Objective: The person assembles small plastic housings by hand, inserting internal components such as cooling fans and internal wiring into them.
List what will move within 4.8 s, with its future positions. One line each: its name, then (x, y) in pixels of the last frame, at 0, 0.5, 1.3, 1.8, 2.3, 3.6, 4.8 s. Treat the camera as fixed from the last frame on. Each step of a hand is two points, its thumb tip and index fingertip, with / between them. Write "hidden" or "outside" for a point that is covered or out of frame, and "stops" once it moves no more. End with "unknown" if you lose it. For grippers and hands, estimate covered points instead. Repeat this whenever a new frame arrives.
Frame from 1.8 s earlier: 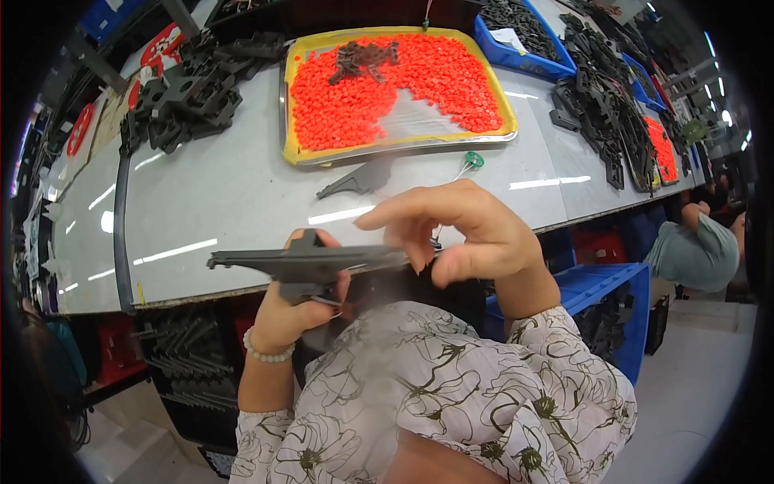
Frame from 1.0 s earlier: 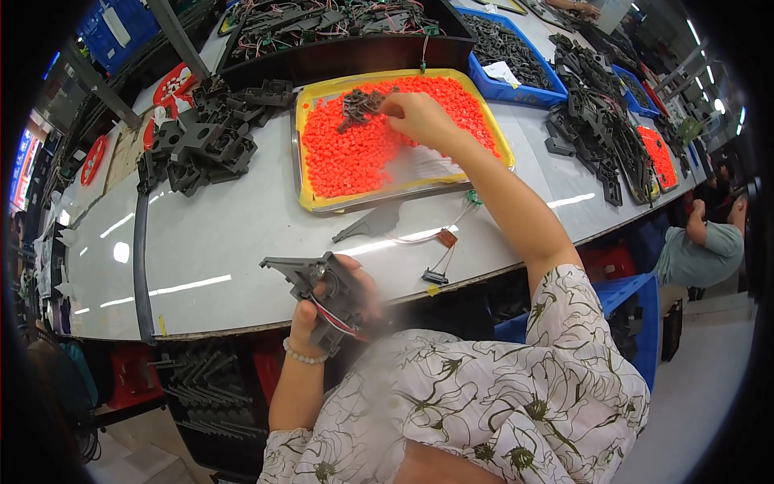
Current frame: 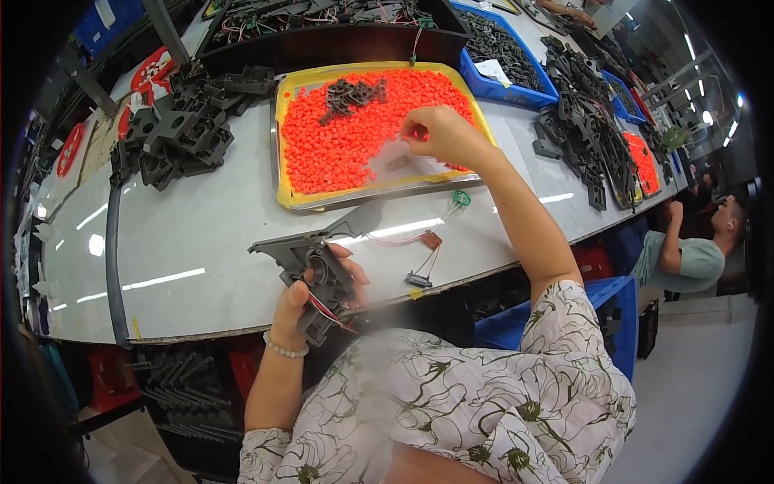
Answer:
gray plastic housing with long bar: (318, 273) (317, 273) (316, 275) (317, 274) (317, 273) (299, 305) (313, 340)
small gray holder with orange buttons: (397, 162) (397, 162) (397, 162) (396, 161) (396, 161) (359, 285) (337, 333)
wiring harness with green disc and circuit board: (347, 325) (348, 325) (347, 325) (348, 324) (347, 324) (329, 332) (336, 360)
left hand: (294, 287)/(345, 250) (297, 285)/(347, 250) (297, 285)/(347, 250) (294, 285)/(347, 251) (295, 284)/(347, 251) (306, 353)/(312, 250) (336, 387)/(315, 291)
right hand: (415, 142)/(412, 137) (411, 160)/(407, 160) (396, 138)/(397, 136) (400, 161)/(398, 156) (413, 162)/(395, 151) (389, 281)/(369, 281) (369, 348)/(359, 338)

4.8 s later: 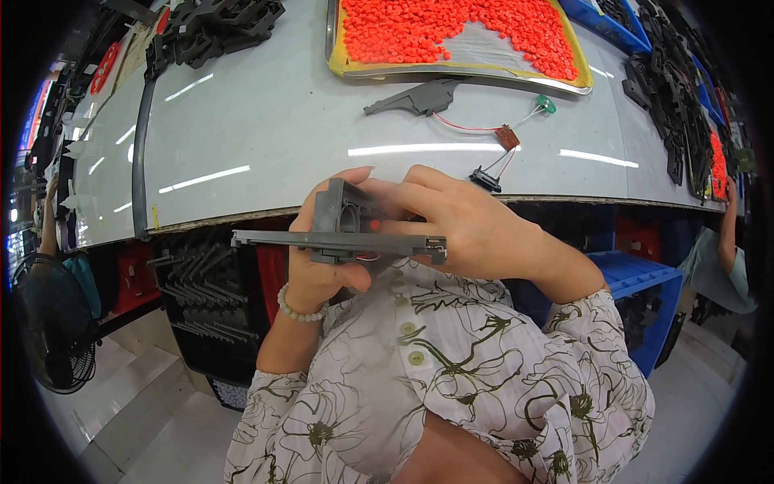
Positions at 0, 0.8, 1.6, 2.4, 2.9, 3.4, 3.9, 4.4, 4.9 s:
gray plastic housing with long bar: (345, 225) (331, 223) (313, 220) (297, 216) (299, 204) (304, 206) (310, 206) (308, 225) (309, 236)
small gray holder with orange buttons: (377, 225) (376, 223) (367, 224) (349, 218) (350, 209) hidden hidden hidden hidden
wiring harness with green disc and circuit board: (369, 257) (371, 254) (383, 270) (388, 237) (399, 213) (362, 202) (360, 205) (351, 208) (346, 212)
left hand: (361, 290)/(360, 169) (308, 280)/(338, 156) (290, 247)/(327, 143) (274, 249)/(314, 142) (313, 211)/(309, 142) (323, 215)/(318, 144) (332, 226)/(321, 142) (326, 247)/(310, 146) (347, 268)/(317, 163)
right hand: (413, 250)/(403, 235) (405, 247)/(390, 202) (392, 249)/(366, 272) (379, 267)/(377, 228) (397, 234)/(394, 196) (380, 215)/(378, 185) (383, 216)/(389, 194) (373, 218)/(394, 207) (390, 220)/(392, 212)

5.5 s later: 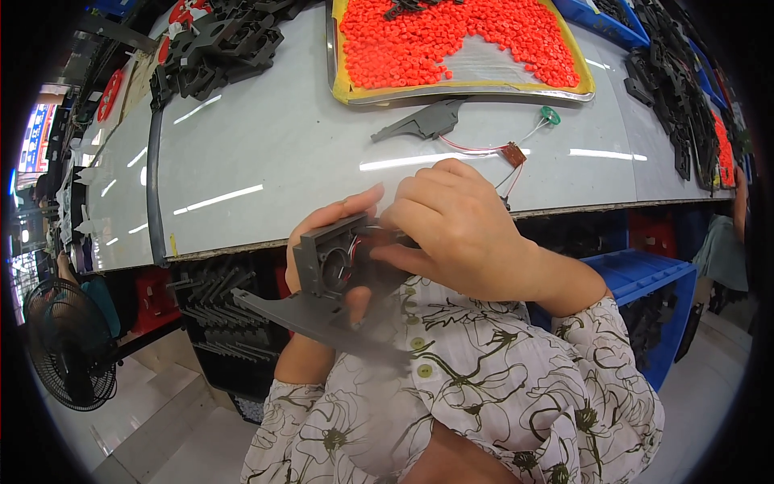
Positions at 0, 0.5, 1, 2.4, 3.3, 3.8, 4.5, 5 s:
gray plastic housing with long bar: (333, 269) (318, 251) (315, 243) (332, 229) (345, 241) (323, 216) (315, 216) (323, 223)
wiring harness with green disc and circuit board: (369, 240) (371, 225) (379, 222) (363, 245) (368, 243) (353, 215) (355, 205) (376, 211)
left hand: (370, 299)/(333, 194) (321, 270)/(319, 174) (319, 267)/(317, 159) (296, 268)/(348, 161) (306, 228)/(373, 171) (313, 193)/(329, 149) (307, 196)/(306, 143) (319, 209)/(316, 149)
right hand: (395, 253)/(399, 224) (404, 203)/(391, 191) (413, 235)/(393, 223) (366, 223)/(347, 199) (368, 220)/(350, 196) (393, 197)/(376, 174) (431, 166)/(409, 114) (414, 147)/(406, 135)

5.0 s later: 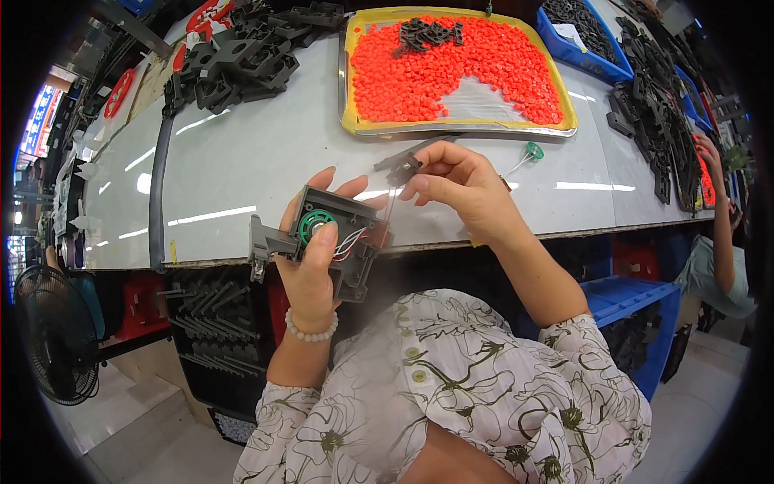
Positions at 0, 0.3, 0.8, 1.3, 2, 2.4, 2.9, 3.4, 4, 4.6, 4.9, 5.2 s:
gray plastic housing with long bar: (331, 238) (342, 243) (317, 224) (324, 229) (326, 227) (326, 227) (330, 223) (344, 216) (337, 208) (347, 212) (373, 205) (370, 214)
flat gray plastic cover: (620, 123) (620, 123) (620, 123) (620, 123) (620, 123) (620, 123) (620, 123) (620, 123) (620, 124) (606, 144) (601, 155) (597, 148)
wiring harness with green disc and circuit board: (377, 231) (389, 240) (359, 209) (360, 215) (359, 210) (359, 214) (357, 211) (355, 214) (350, 207) (360, 214) (386, 209) (385, 218)
left hand: (331, 224)/(328, 172) (352, 229)/(348, 176) (319, 205)/(302, 160) (331, 212)/(311, 163) (330, 209)/(314, 173) (326, 209)/(314, 172) (324, 207)/(322, 169) (345, 204)/(337, 170) (325, 186)/(334, 163) (338, 189)/(351, 166) (364, 178)/(381, 160) (362, 189)/(380, 168)
right hand: (414, 176)/(407, 166) (425, 169)/(428, 187) (400, 259)/(403, 248) (378, 249)/(384, 250) (373, 245)/(379, 248) (370, 245)/(357, 218) (376, 255)/(360, 212) (371, 245)/(375, 208) (619, 126)/(632, 124) (607, 169)/(623, 129) (612, 181)/(618, 134) (602, 167)/(601, 129)

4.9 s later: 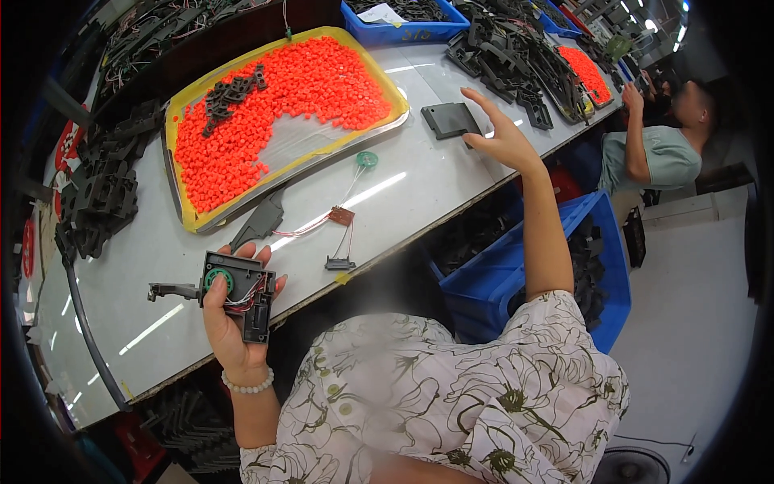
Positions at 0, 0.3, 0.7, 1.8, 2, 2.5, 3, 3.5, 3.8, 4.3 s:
gray plastic housing with long bar: (236, 293) (237, 302) (237, 295) (220, 319) (216, 317) (198, 321) (199, 318) (195, 319) (199, 318) (206, 330)
flat gray plastic cover: (451, 121) (445, 116) (354, 203) (237, 304) (219, 313) (205, 314) (206, 312) (202, 314) (208, 312) (211, 322)
left hand: (215, 276)/(227, 246) (217, 287)/(228, 256) (212, 289)/(227, 250) (210, 355)/(211, 265) (174, 355)/(203, 271) (156, 352)/(191, 277) (154, 350)/(194, 280) (151, 340)/(189, 279) (165, 329)/(179, 274) (187, 343)/(172, 275)
right hand: (473, 141)/(462, 91) (459, 131)/(444, 95) (365, 224)/(346, 150) (263, 338)/(218, 267) (272, 364)/(210, 260) (254, 374)/(210, 267) (250, 375)/(209, 257) (251, 373)/(212, 274) (246, 359)/(217, 272) (229, 301)/(218, 296)

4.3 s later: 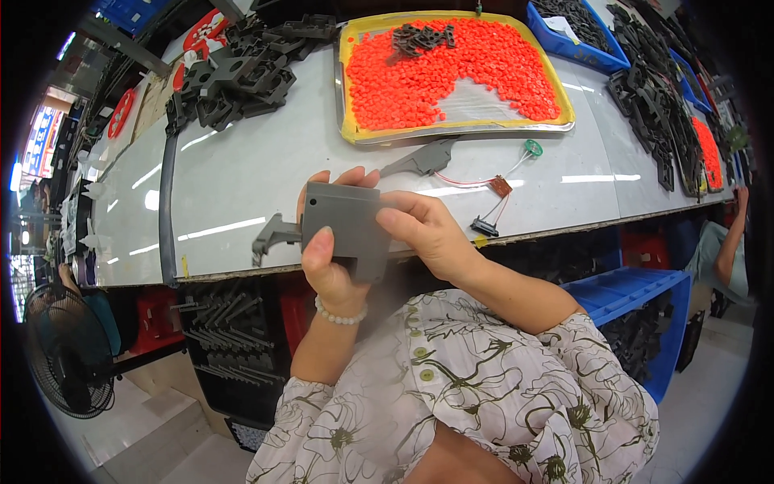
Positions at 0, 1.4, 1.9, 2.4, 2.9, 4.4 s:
gray plastic housing with long bar: (337, 231) (207, 403) (219, 378) (215, 376) (213, 375) (222, 378)
flat gray plastic cover: (346, 226) (208, 398) (218, 374) (215, 371) (213, 370) (221, 373)
left hand: (320, 232)/(323, 166) (205, 396)/(198, 399) (225, 372)/(214, 375) (225, 375)/(212, 374) (222, 371)/(210, 371) (232, 375)/(223, 378)
right hand: (381, 212)/(360, 207) (309, 260)/(285, 232) (329, 249)/(313, 226) (332, 245)/(320, 225) stops

